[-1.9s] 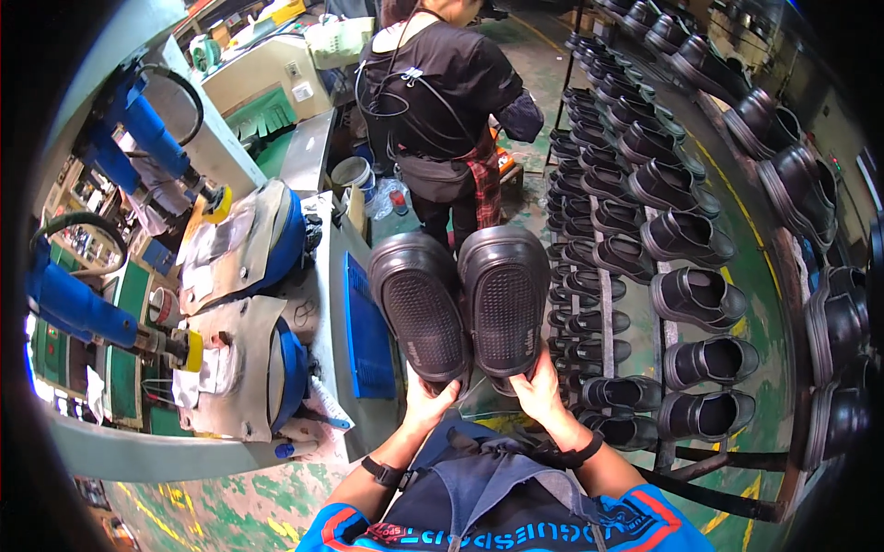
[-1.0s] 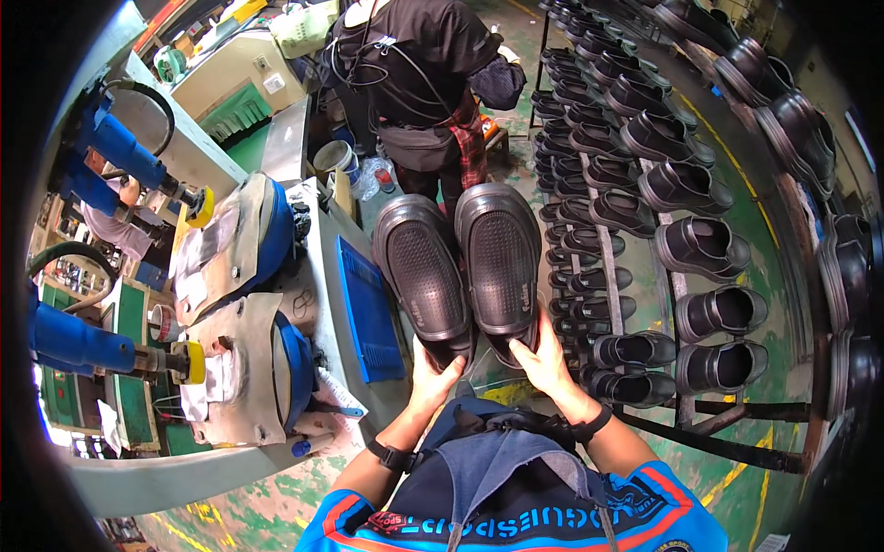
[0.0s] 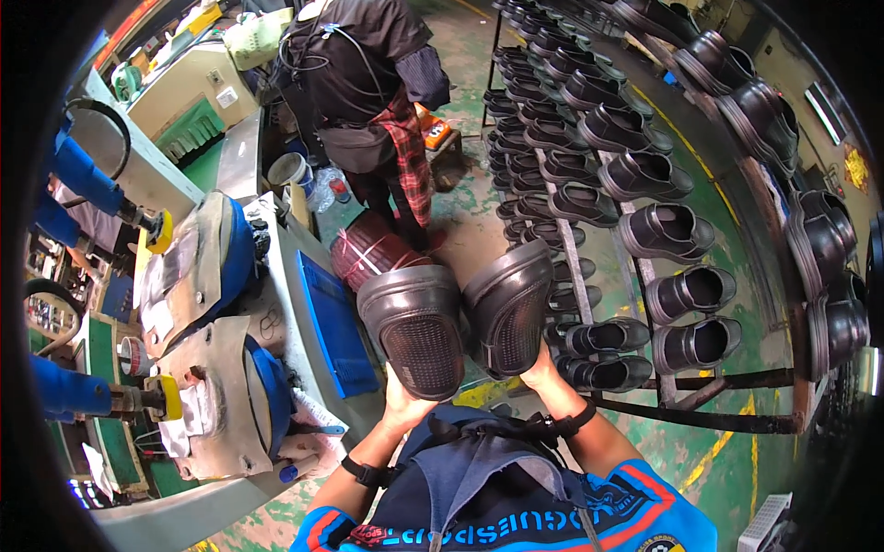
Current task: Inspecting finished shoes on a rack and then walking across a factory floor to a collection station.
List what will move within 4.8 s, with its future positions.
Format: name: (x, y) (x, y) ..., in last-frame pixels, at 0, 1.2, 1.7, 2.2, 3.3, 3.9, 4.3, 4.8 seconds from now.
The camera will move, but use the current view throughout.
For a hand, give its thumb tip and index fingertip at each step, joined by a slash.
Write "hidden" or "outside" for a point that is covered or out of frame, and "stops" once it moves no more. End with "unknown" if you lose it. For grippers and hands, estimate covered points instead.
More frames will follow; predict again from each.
black perforated slip-on shoe: (413, 331) (438, 309) (436, 317) (434, 322) (385, 299) (410, 310) (420, 306) (432, 301)
black perforated slip-on shoe: (508, 309) (514, 302) (513, 309) (512, 311) (426, 330) (499, 303) (513, 293) (516, 286)
left hand: (423, 374)/(424, 347) (439, 398)/(429, 356) (439, 408)/(432, 366) (434, 410)/(433, 372) (436, 394)/(436, 363) (428, 390)/(421, 358) (429, 387)/(424, 355) (433, 381)/(429, 347)
right hand: (506, 339)/(512, 309) (514, 333)/(507, 316) (512, 337)/(497, 329) (510, 347)/(497, 334) (461, 413)/(484, 347) (510, 378)/(511, 331) (517, 362)/(521, 322) (517, 358)/(523, 313)

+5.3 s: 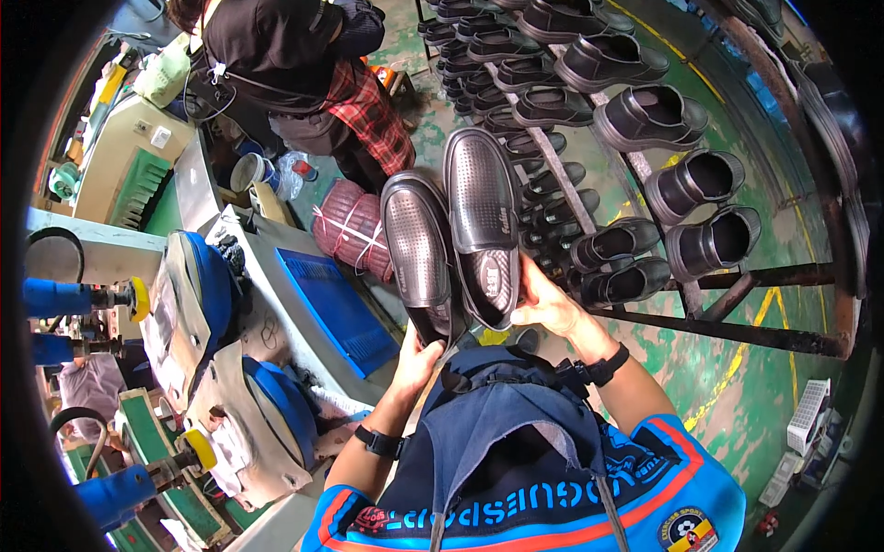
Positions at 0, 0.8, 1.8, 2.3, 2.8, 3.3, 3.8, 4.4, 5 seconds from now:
black perforated slip-on shoe: (420, 255) (435, 261) (445, 248) (450, 244) (527, 213) (529, 185) (503, 197) (497, 198) (510, 218)
black perforated slip-on shoe: (483, 225) (496, 233) (576, 195) (601, 188) stops
left hand: (442, 345)/(430, 306) (449, 346)/(444, 313) (446, 308)/(433, 292) (445, 304)/(434, 289) (511, 283)/(498, 253) (502, 259)/(502, 224) (470, 195)/(492, 197) (461, 198)/(483, 196) (467, 217)/(485, 214)
right hand: (514, 316)/(508, 245) (517, 294)/(516, 253) (570, 216)/(565, 219) (546, 239)/(548, 237) (559, 297)/(555, 289) (524, 257)/(549, 218) (503, 275)/(529, 227) (532, 243)/(538, 215) (581, 164)/(556, 149)

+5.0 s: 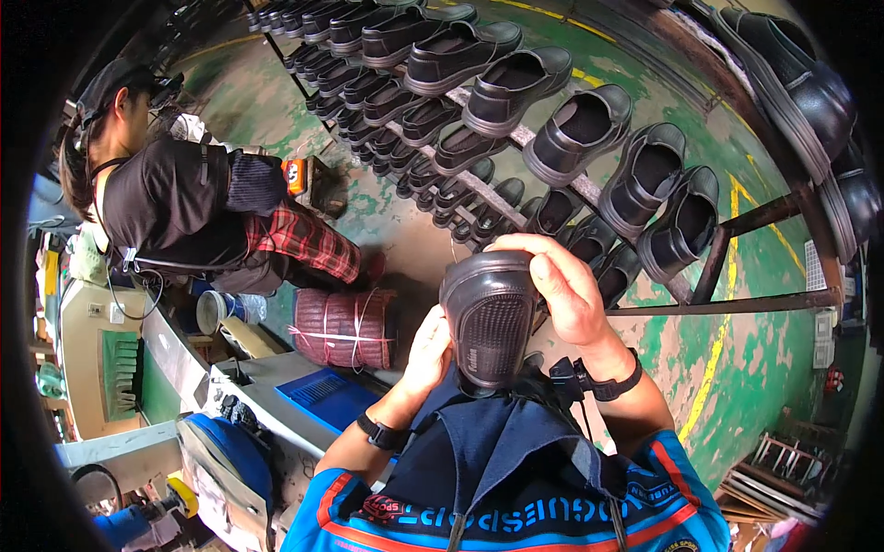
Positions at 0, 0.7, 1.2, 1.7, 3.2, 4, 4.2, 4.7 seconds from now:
black perforated slip-on shoe: (490, 317) (512, 319) (497, 310) (474, 314) (528, 173) (522, 185) stops
black perforated slip-on shoe: (470, 146) (470, 146) (470, 146) (470, 146) hidden (474, 181) (468, 225) (452, 267)
left hand: (446, 320)/(460, 305) (474, 348)/(479, 314) (461, 319)/(474, 303) (470, 312)/(481, 302) (507, 193)/(499, 176) (459, 205)/(460, 202) (458, 293)/(441, 272) (417, 340)/(426, 314)
right hand: (544, 259)/(510, 241) (567, 236)/(546, 230) (547, 230)/(524, 222) (514, 239)/(496, 222) (607, 372)/(607, 365) (607, 382)/(604, 376) (577, 329)/(571, 324) (511, 212)/(484, 201)

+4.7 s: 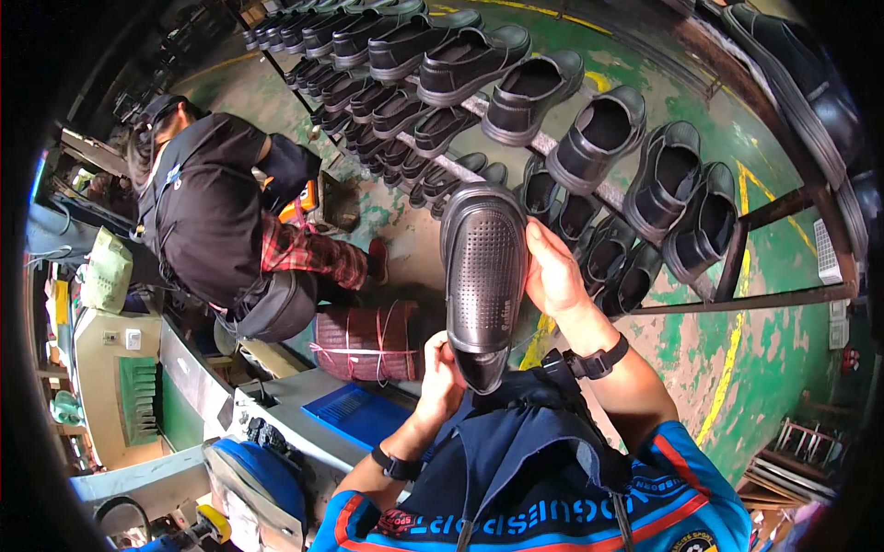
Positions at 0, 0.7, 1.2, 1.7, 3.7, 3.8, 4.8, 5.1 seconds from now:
black perforated slip-on shoe: (485, 283) (531, 321) (527, 332) (523, 334) (534, 352) (533, 349) (529, 333) (532, 335)
left hand: (450, 356)/(457, 328) (495, 330)/(537, 336) (501, 336)/(542, 342) (515, 338)/(540, 335) (509, 354)/(518, 318) (507, 358)/(519, 323) (488, 371)/(502, 353) (495, 372)/(509, 341)
right hand: (538, 224)/(510, 214) (564, 258)/(544, 259) (562, 267)/(542, 266) (571, 271)/(547, 264) (608, 313)/(560, 289) (606, 310)/(561, 286) (599, 251)/(562, 250) (613, 247)/(571, 248)

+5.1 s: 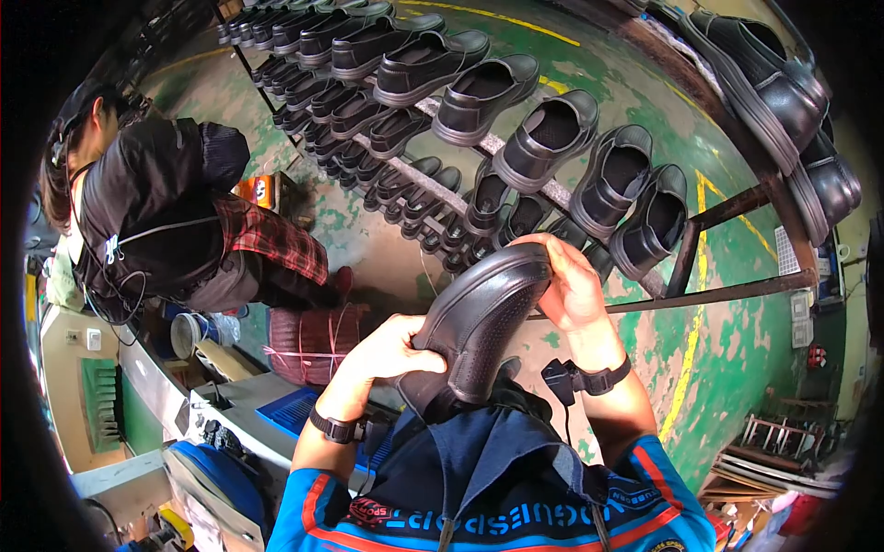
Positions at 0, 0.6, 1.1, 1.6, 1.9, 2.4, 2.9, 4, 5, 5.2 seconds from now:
black perforated slip-on shoe: (477, 328) (453, 360) (459, 368) (442, 319) (436, 300) (434, 285) (434, 280) (447, 171) stops
left hand: (441, 368)/(455, 337) (427, 381)/(437, 355) (418, 385)/(430, 368) (423, 341)/(441, 330) (410, 313)/(454, 308) (388, 284)/(449, 284) (395, 283)/(448, 284) (396, 397)/(391, 398) (608, 313)/(615, 282) (540, 157)/(512, 128)
right hand: (557, 239)/(514, 241) (512, 283)/(490, 268) (521, 302)/(495, 288) (520, 259)/(501, 259) (514, 301)/(498, 301) (483, 367)/(473, 335) (468, 379)/(455, 346) (432, 265)/(432, 249) (550, 410)/(548, 409) (552, 409)/(550, 408)

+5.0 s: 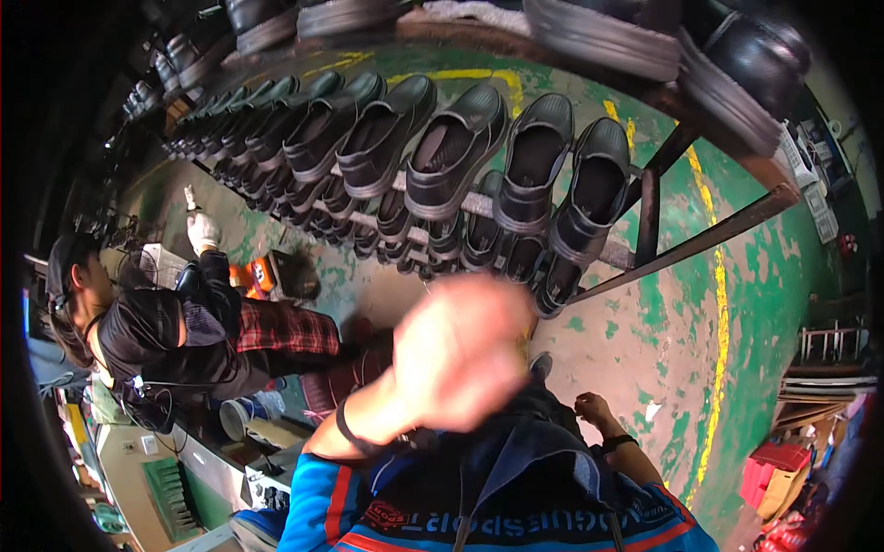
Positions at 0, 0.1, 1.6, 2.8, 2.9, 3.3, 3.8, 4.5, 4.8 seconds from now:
black leather loafer: (456, 149) (456, 149) (515, 330) (489, 295) (465, 276) (443, 166) (453, 153) stops
black perforated slip-on shoe: (591, 190) (591, 190) (591, 190) (591, 190) (591, 190) (591, 190) (598, 197) (517, 310) (516, 331)
left hand: (490, 351)/(493, 314) (412, 195)/(383, 175) (352, 316)/(402, 309) (380, 346)/(409, 312) (392, 365)/(415, 319) (418, 237)/(406, 210) (496, 289)/(511, 286) (492, 345)/(520, 343) (494, 357)/(520, 351)
right hand: (574, 401)/(574, 399) (576, 398)/(575, 397) (487, 447)/(486, 383) (518, 366)/(504, 307) (523, 332)/(499, 300) (589, 297)/(585, 271) (574, 284)/(591, 269) (610, 348)/(624, 307) (583, 334)/(594, 288)

